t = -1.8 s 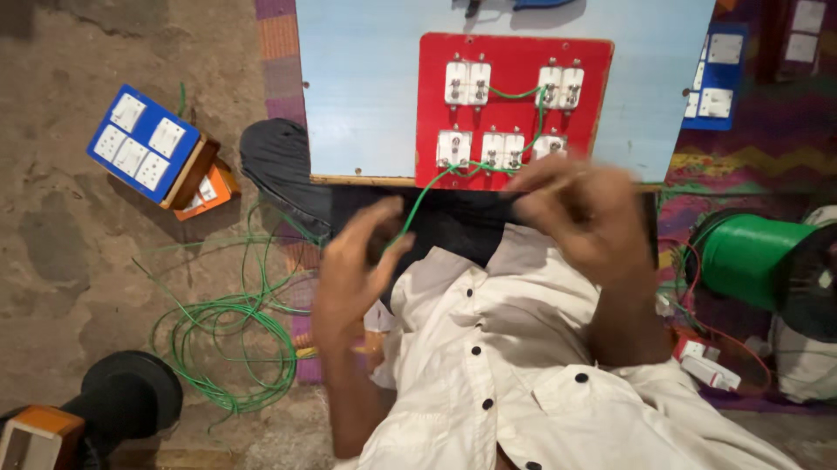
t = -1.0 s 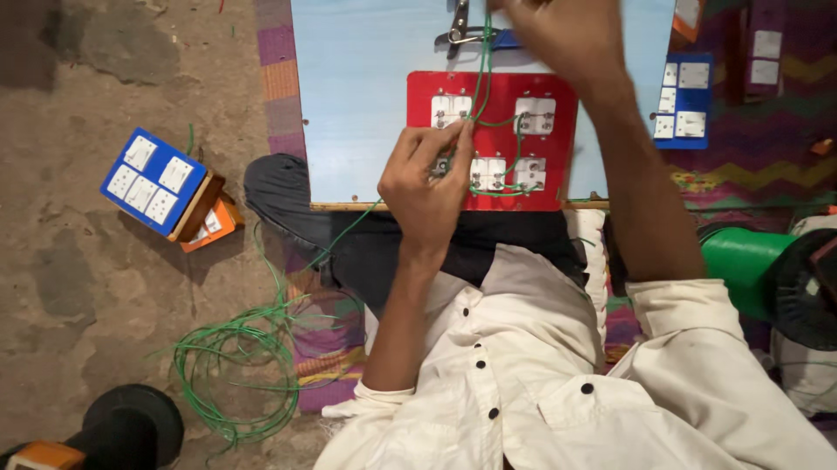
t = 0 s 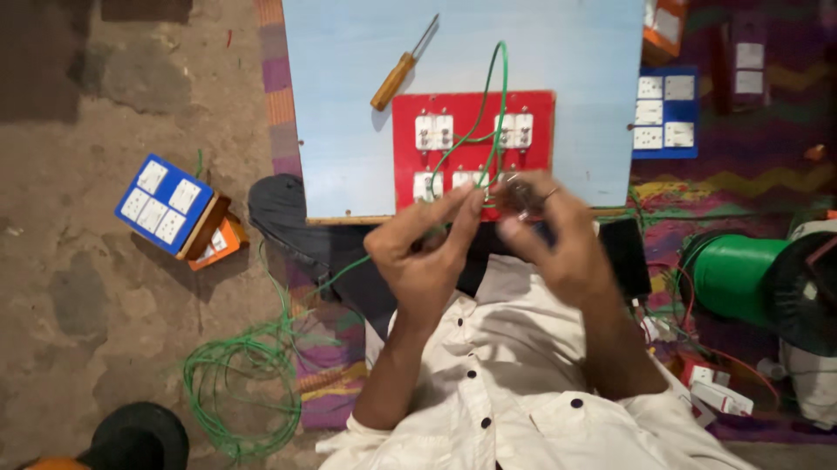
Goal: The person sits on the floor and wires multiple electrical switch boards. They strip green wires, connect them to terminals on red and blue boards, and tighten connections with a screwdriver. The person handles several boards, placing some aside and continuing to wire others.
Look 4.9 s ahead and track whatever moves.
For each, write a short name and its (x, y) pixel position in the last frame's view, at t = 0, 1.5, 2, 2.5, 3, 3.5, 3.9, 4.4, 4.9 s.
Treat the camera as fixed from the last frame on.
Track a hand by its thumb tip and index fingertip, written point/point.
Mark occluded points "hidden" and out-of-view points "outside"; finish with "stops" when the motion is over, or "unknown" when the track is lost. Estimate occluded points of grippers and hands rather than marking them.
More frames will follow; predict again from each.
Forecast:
red switch panel: (473, 150) (473, 150) (473, 150) (473, 150) (451, 180) (452, 198) (460, 197) (452, 190) (471, 165)
yellow-handled screwdriver: (402, 68) (402, 68) (402, 68) (410, 92) (468, 155) (468, 166) (473, 167) (535, 108) (478, 136)
blue-handled wire stripper: (519, 198) (506, 228) (476, 42) (485, 2) stops
loose coil of green wire: (243, 389) (230, 418) stops
short green wire piece: hidden (374, 171) (374, 180) (351, 153) (359, 141) (361, 145) (365, 143) (369, 143) (386, 133)
left hand: (475, 201)/(461, 182) (480, 241)/(447, 239) (364, 213)/(383, 223) (424, 187)/(430, 144) (429, 173)/(432, 161) (430, 167)/(432, 163) (428, 165)/(431, 155) (461, 165)/(444, 121) (462, 150)/(450, 114)
right hand: (518, 222)/(513, 189) (483, 230)/(498, 207) (455, 78)/(486, 23) (428, 88)/(430, 79) (466, 167)/(456, 144) (465, 170)/(456, 148) (464, 171)/(459, 153) (506, 116)/(551, 84) (478, 138)/(480, 119)

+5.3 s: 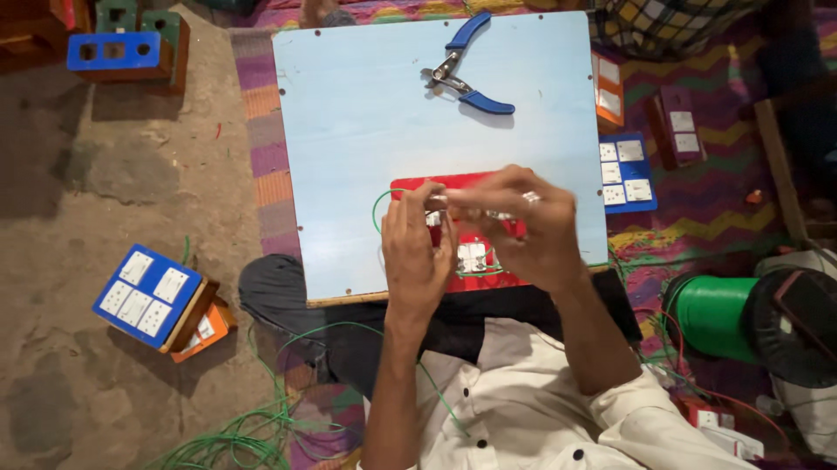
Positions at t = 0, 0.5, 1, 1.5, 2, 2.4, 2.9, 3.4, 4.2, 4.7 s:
yellow-handled screwdriver: (464, 211) (461, 207) (458, 204) (456, 200) (454, 204) (453, 207) (452, 182) (462, 140) (430, 169) (432, 172)
short green wire piece: (377, 202) (378, 203) (374, 210) (367, 197) (367, 199) (362, 200) (364, 179) (366, 187) (369, 199) (398, 198)
left hand: (449, 226)/(436, 185) (453, 224)/(442, 187) (462, 217)/(440, 202) (443, 212)/(445, 194) (444, 217)/(439, 189) (453, 208)/(437, 200) (433, 202)/(444, 171) (437, 219)/(438, 198) (421, 220)/(421, 198) (349, 235)/(308, 218)
right hand: (456, 216)/(452, 195) (460, 228)/(452, 200) (465, 214)/(450, 186) (451, 217)/(457, 184) (452, 208)/(444, 176) (458, 207)/(437, 173) (439, 198)/(458, 169) (468, 146)/(489, 134) (463, 154)/(464, 155) (385, 215)/(394, 206)

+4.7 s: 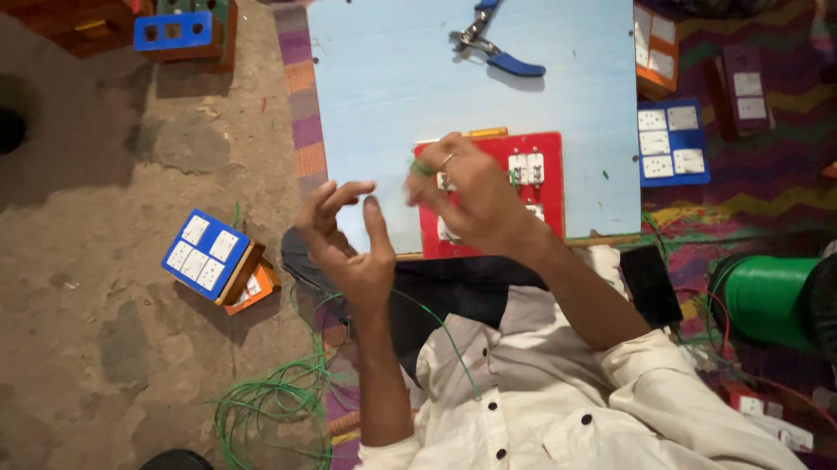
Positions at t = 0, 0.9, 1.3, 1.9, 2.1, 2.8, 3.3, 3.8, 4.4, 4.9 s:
red switch panel: (494, 195) (485, 381) (496, 375) (547, 227) (578, 174) (571, 198) (553, 191) (555, 196) (532, 190) (517, 191)
short green wire piece: (421, 170) (462, 405) (472, 407) (503, 263) (512, 244) (537, 191) (528, 186) (520, 181) hidden hidden
left hand: (377, 207)/(339, 190) (457, 275)/(480, 298) (458, 271)/(471, 297) (416, 205)/(441, 180) (479, 245)/(491, 217) (497, 234)/(505, 219) (480, 246)/(492, 222) (478, 240)/(492, 220) (483, 238)/(486, 228) (502, 278)/(490, 279)
right hand: (408, 186)/(417, 177) (540, 368)/(525, 325) (532, 338)/(542, 270) (534, 301)/(589, 202) (545, 276)/(625, 176) (523, 279)/(627, 190) (522, 285)/(612, 183) (525, 286)/(608, 183) (517, 278)/(582, 176) (520, 281)/(545, 165)

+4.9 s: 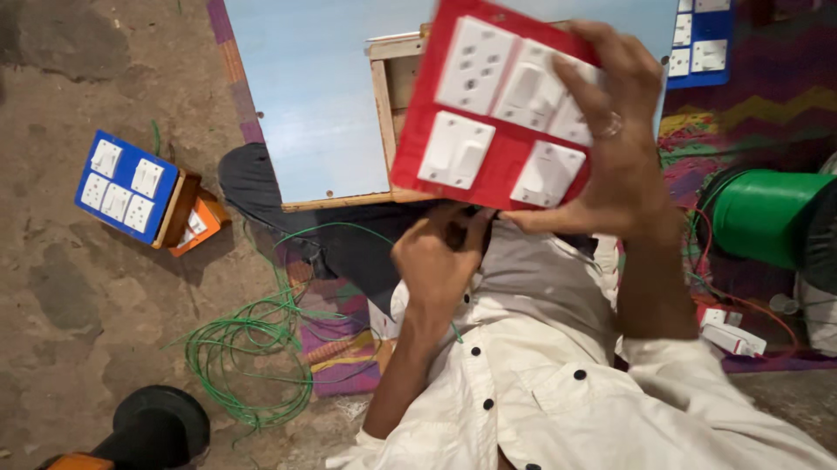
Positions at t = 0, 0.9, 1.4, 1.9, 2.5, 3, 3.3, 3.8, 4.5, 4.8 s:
red switch panel: (504, 111) (395, 262) (48, 249) outside stops
wooden box with orange sides: (399, 111) (418, 180) (121, 242) (50, 184) stops
blue switch panel: (700, 43) (700, 43) (700, 43) (700, 43) (729, 45) (753, 82) (777, 120) (485, 109) (480, 141) (514, 106)
wooden box with orange sides: hidden hidden hidden hidden (680, 100) (789, 139) (690, 139) (566, 7) (481, 56) (492, 168)
assembled blue switch box: (131, 187) (131, 187) (141, 200) (153, 217) (119, 190) stops
small orange switch box: (199, 223) (199, 223) hidden hidden (198, 228) (184, 239) stops
left hand: (480, 212)/(467, 212) (401, 234)/(364, 182) (99, 250)/(130, 225) (205, 211)/(108, 223) (242, 208)/(250, 202) (535, 191)/(555, 123) (594, 22)/outside (486, 52)/outside (474, 249)/(402, 103) (437, 139)/(403, 81)
right hand: (501, 220)/(545, 64) (471, 265)/(505, 222) (486, 159)/(503, 127) outside (672, 68)/(776, 22) (821, 189)/(764, 150) (705, 182)/(789, 113) (544, 231)/(619, 86) (523, 215)/(558, 111) (595, 78)/(633, 41)

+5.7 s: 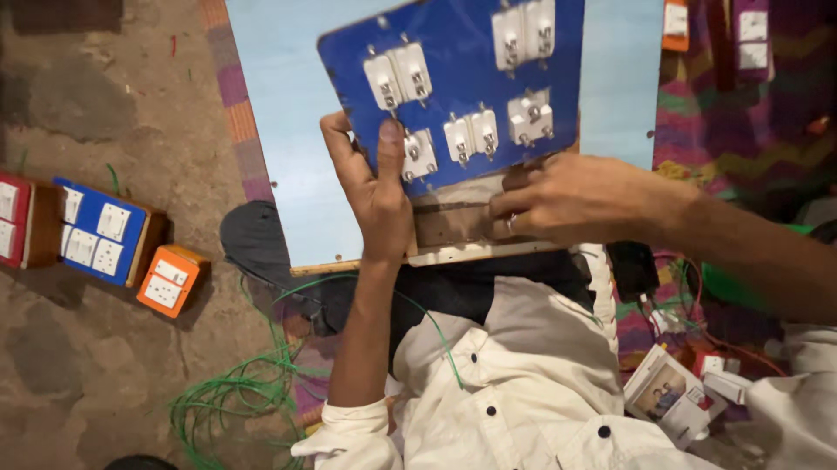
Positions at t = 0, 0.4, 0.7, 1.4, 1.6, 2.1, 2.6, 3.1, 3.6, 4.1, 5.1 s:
blue switch panel: (455, 91) (464, 82) (468, 79) (471, 80) (473, 81) (475, 77) (453, 66) (445, 52) (423, 61) (407, 66) (469, 87)
black smartphone: (633, 270) (633, 270) (633, 270) (633, 270) (633, 270) (633, 270) (637, 242) (640, 219) (634, 224) (634, 241) (634, 241)
left hand: (386, 123)/(377, 124) (401, 121)/(391, 120) (407, 123)/(396, 119) (411, 123)/(400, 120) (414, 123)/(401, 120) (415, 123)/(401, 115) (403, 108)/(382, 101) (429, 103)/(398, 96) (402, 109)/(373, 104) (384, 117)/(350, 105) (400, 115)/(389, 108)
right hand: (530, 224)/(495, 222) (567, 142)/(578, 125) (578, 49)/(588, 41) (568, 45)/(595, 41) (563, 32)/(593, 49) (558, 190)/(533, 192) (687, 177)/(677, 171) (616, 243)/(665, 222) (635, 243)/(646, 231) (624, 220)/(620, 200) (489, 229)/(468, 231)

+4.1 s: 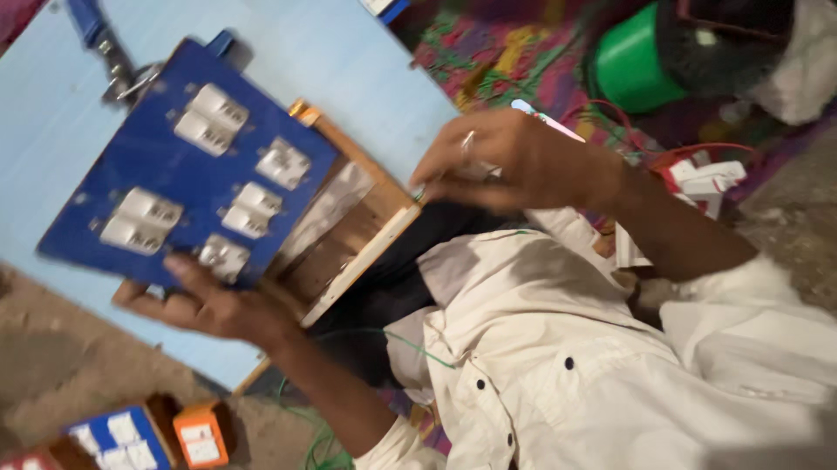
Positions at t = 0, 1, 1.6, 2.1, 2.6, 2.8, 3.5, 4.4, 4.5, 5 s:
blue switch panel: (194, 176) (219, 187) (219, 188) (215, 186) (217, 183) (219, 185) (230, 187) stops
left hand: (174, 255)/(145, 262) (177, 251)/(175, 243) (176, 252)/(179, 243) (173, 249)/(178, 243) (183, 252)/(185, 244) (188, 255)/(187, 250) (195, 246)/(195, 239) (186, 248)/(188, 238) stops
right hand: (448, 195)/(433, 180) (353, 270)/(340, 280) (377, 241)/(360, 246) (372, 233)/(357, 235) (313, 181)/(305, 168) (292, 182)/(291, 173) (231, 149)/(240, 133) (199, 143)/(258, 138) (197, 145)/(257, 138) (231, 145)/(273, 138)

